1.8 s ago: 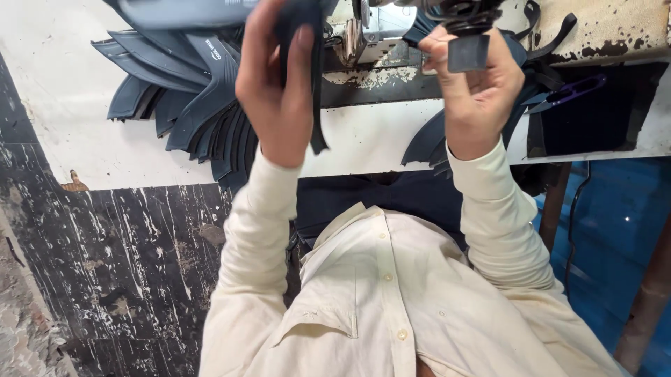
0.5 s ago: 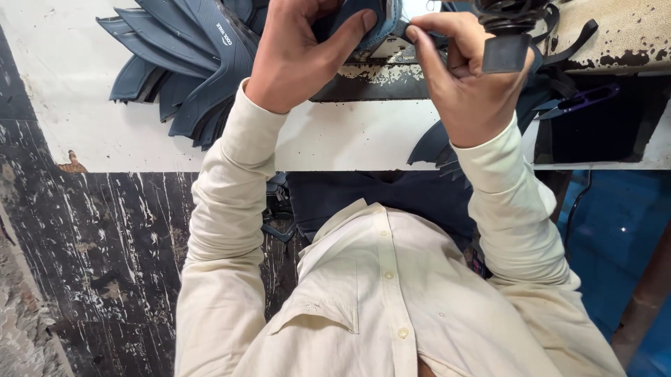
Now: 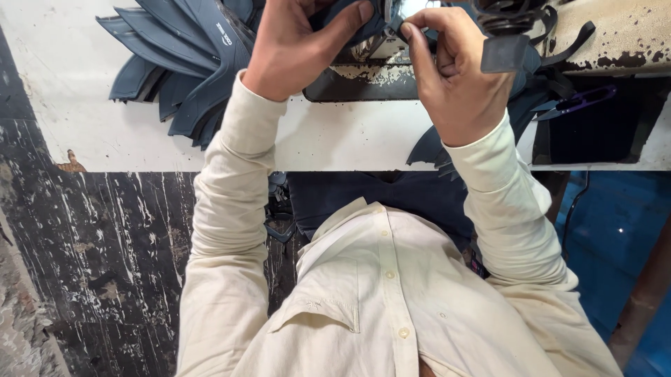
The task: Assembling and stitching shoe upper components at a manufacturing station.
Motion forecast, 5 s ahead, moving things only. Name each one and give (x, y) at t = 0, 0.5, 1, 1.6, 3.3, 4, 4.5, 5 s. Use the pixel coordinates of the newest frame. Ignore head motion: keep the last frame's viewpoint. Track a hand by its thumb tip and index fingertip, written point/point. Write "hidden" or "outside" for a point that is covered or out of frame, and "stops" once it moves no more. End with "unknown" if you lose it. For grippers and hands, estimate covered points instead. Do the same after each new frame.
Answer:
blue sandal upper strap: (362, 19) (378, 30) (374, 38) (376, 62) (371, 44) (364, 34) (364, 33) (364, 42)
left hand: (365, 12)/(365, 4) (371, 20)/(378, 7) (361, 29)/(366, 8) (369, 43)/(368, 21) (357, 18)/(360, 12) stops
right hand: (413, 28)/(416, 31) (425, 21)/(430, 7) (459, 107)/(464, 96) (486, 136)/(488, 129) unknown

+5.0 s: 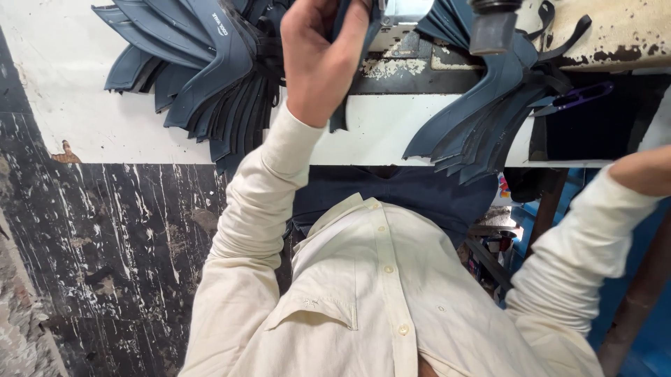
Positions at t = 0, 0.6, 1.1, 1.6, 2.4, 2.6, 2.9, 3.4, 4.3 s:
blue sandal upper strap: (369, 29) (377, 57) (382, 59) (383, 52) (386, 53) (388, 54) (379, 44) (377, 17) outside
blue sandal upper strap: (505, 71) (505, 71) (505, 71) (505, 71) (505, 71) (505, 71) (505, 71) (505, 71) (528, 52)
left hand: (366, 5)/(367, 1) (373, 38)/(361, 7) (375, 28)/outside (380, 42)/outside (382, 33)/outside (382, 37)/outside (380, 69)/(348, 15) (373, 64)/(346, 11) (361, 49)/(357, 28)
right hand: (541, 101)/(542, 80) (398, 40)/(398, 21) (398, 37)/(399, 20) (400, 38)/(400, 18) (401, 38)/(402, 18) (402, 40)/(402, 21) (403, 38)/(404, 19) (403, 36)/(404, 16) (494, 68)/(526, 35)

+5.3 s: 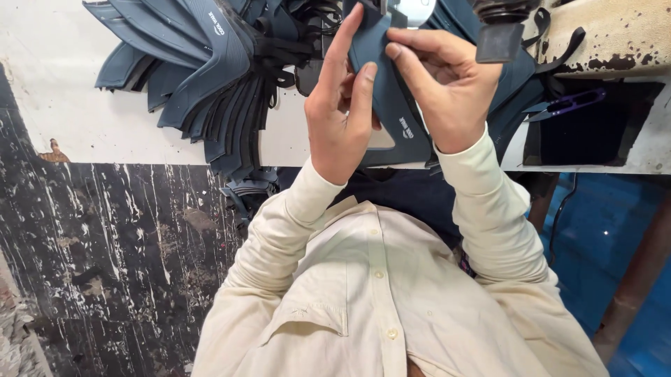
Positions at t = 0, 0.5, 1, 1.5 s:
blue sandal upper strap: (396, 110) (375, 91) (364, 60) (368, 14)
left hand: (369, 68)/(347, 18) (366, 90)/(333, 29) (352, 62)/(339, 9) outside
right hand: (395, 52)/(394, 31) (393, 47)/(394, 27) (391, 44)/(391, 24) (395, 36)/(393, 20)

